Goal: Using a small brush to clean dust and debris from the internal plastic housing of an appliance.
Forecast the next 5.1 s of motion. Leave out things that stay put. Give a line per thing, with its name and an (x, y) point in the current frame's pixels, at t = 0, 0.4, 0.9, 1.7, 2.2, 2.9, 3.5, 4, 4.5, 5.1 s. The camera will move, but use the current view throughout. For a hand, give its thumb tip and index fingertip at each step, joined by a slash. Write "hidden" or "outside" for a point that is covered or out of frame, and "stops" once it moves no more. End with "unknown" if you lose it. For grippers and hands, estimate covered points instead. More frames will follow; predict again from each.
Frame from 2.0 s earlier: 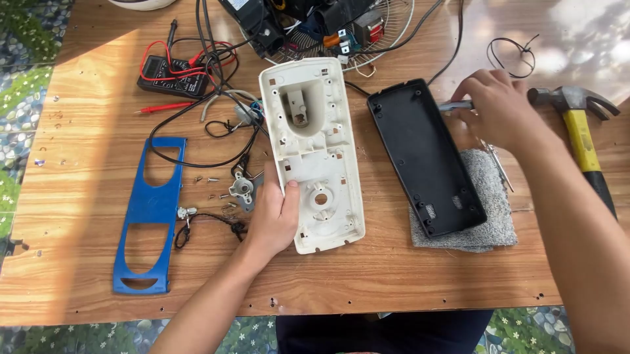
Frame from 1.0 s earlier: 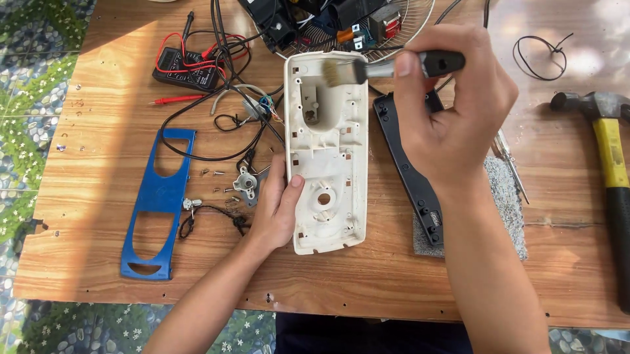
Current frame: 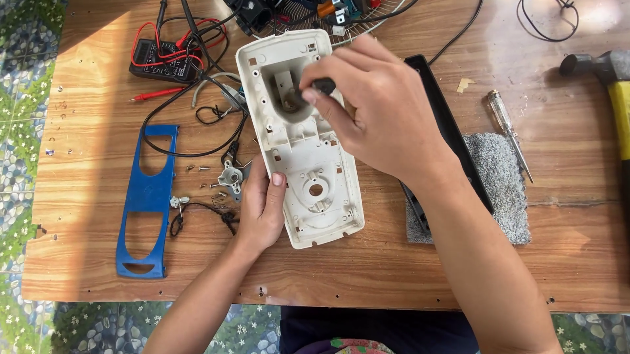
white plastic fan base housing: (301, 139) (299, 141) (304, 141) (309, 181) (315, 178) (315, 146) (304, 144) (332, 140) (331, 119) (328, 118)
paintbrush with gray and black handle: (311, 92) (292, 111) (301, 166) (566, 53) (480, 87) (391, 121) (321, 134) (371, 96) (379, 79) (332, 87)
left hand: (277, 175)/(286, 161) (266, 178)/(285, 153) (266, 181)/(280, 142) (292, 230)/(272, 141) (310, 237)/(300, 185) (347, 205)/(316, 166) (338, 220)/(256, 178) (364, 228)/(322, 180) (369, 206)/(334, 181) (354, 217)/(351, 205)
right hand: (306, 91)/(310, 87) (284, 104)/(289, 105) (291, 161)/(297, 156) outside unknown

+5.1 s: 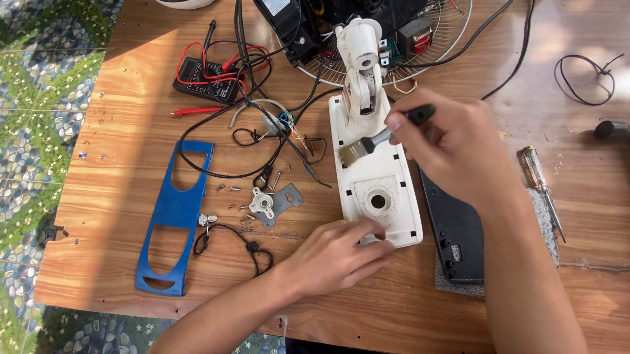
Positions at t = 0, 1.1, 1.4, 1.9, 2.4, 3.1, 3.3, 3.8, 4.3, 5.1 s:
paintbrush with gray and black handle: (384, 136) (443, 93) (428, 97) (431, 97) (440, 81) (438, 59) (435, 58) (442, 110) (450, 133) (465, 81)
left hand: (389, 261)/(385, 248) (386, 246)/(387, 213) (385, 245)/(388, 216) (387, 247)/(390, 214) (386, 249)/(390, 219) stops
right hand: (406, 107)/(406, 123) (469, 69)/(459, 92) (448, 78)/(442, 92) (444, 80)/(444, 97) (457, 76)/(442, 78) (461, 74)/(451, 75) (461, 77)/(446, 80) (474, 86)/(453, 96) (479, 113)/(457, 120) (495, 60)/(476, 87)

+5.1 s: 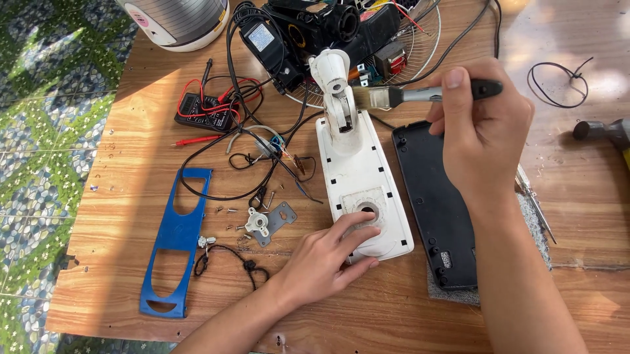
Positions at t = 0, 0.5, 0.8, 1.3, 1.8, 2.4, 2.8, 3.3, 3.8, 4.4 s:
paintbrush with gray and black handle: (423, 94) (413, 79) (402, 99) (406, 89) (409, 88) (417, 84) (412, 89) (423, 84) (428, 81) (436, 77)
right hand: (445, 74)/(435, 98) (446, 82)/(430, 87) (416, 100)/(410, 100) (420, 92)/(410, 91) (425, 85)/(414, 83) (425, 84)/(418, 80) (428, 82)/(422, 78) (439, 74)/(434, 77) (446, 76)/(440, 75) (455, 70)/(443, 72)

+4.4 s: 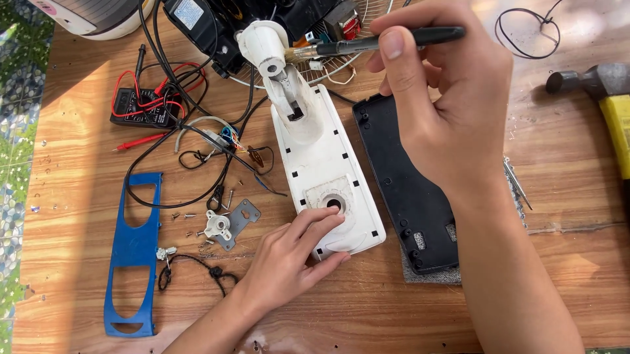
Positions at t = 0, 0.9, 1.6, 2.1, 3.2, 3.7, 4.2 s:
white plastic fan base housing: (321, 158) (322, 159) (321, 160) (320, 162) (311, 168) stops
paintbrush with gray and black handle: (369, 43) (377, 74) (366, 80) (351, 95) (264, 63) hidden hidden
left hand: (347, 253)/(341, 217) (348, 252)/(343, 218) (349, 252)/(342, 217) (348, 254)/(342, 219) (353, 266)/(339, 231) (351, 260)/(342, 220) (349, 258)/(337, 221)
right hand: (389, 32)/(379, 36) (392, 30)/(389, 62) (378, 38)/(378, 65) (355, 53)/(363, 82) (289, 24)/(309, 26) unknown

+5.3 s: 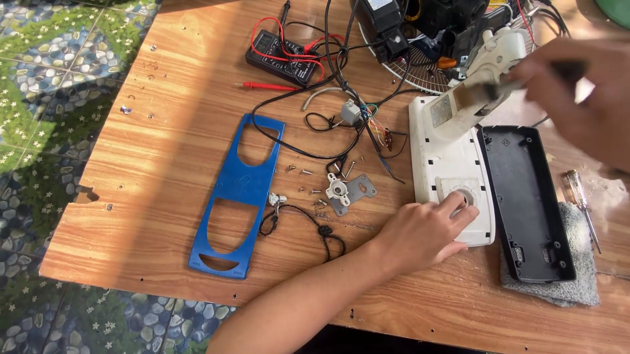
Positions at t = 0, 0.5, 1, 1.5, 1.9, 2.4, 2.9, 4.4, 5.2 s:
white plastic fan base housing: (451, 159) (458, 161) (462, 163) stops
paintbrush with gray and black handle: (514, 84) (579, 4) (529, 35) (501, 70) (484, 68) (438, 121) (437, 117) (532, 175) (573, 174)
left hand: (465, 252)/(464, 217) (467, 252)/(470, 218) (471, 254)/(472, 218) (470, 252)/(472, 215) (470, 252)/(470, 217) (468, 248)/(471, 214) (479, 258)/(475, 262) (482, 274)/(471, 270) (487, 285)/(472, 268)
right hand: (508, 80)/(503, 83) (618, 1)/(591, 3) (541, 25)/(553, 21) (513, 54)/(525, 53) (473, 99)/(485, 91) (434, 140)/(433, 127) (449, 142)/(457, 140) (585, 149)/(574, 154) (607, 153)/(599, 160)

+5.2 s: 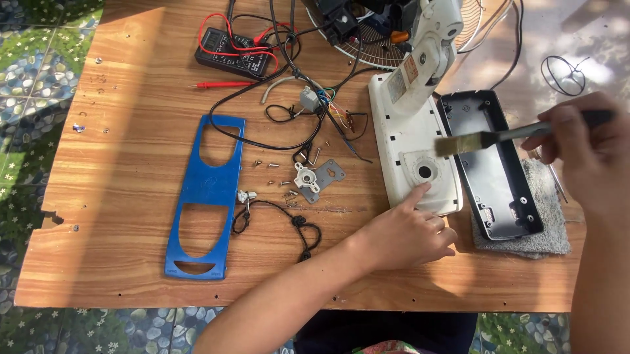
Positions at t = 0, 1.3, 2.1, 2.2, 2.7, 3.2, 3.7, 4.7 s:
paintbrush with gray and black handle: (522, 132) (503, 136) (467, 96) (430, 119) (400, 103) (412, 121) (492, 186) (495, 201)
left hand: (453, 249)/(438, 236) (456, 252)/(437, 240) (451, 256)/(435, 244) (449, 257)/(435, 243) (448, 255)/(430, 244) (461, 283)/(424, 268) (465, 301)/(434, 284) (468, 295)/(436, 277)
right hand: (549, 107)/(544, 115) (550, 103)/(545, 112) (483, 94)/(479, 97) (457, 102)/(454, 109) (400, 89)/(406, 85) (416, 114)/(420, 120) (509, 159)/(503, 171) (531, 170)/(532, 186)

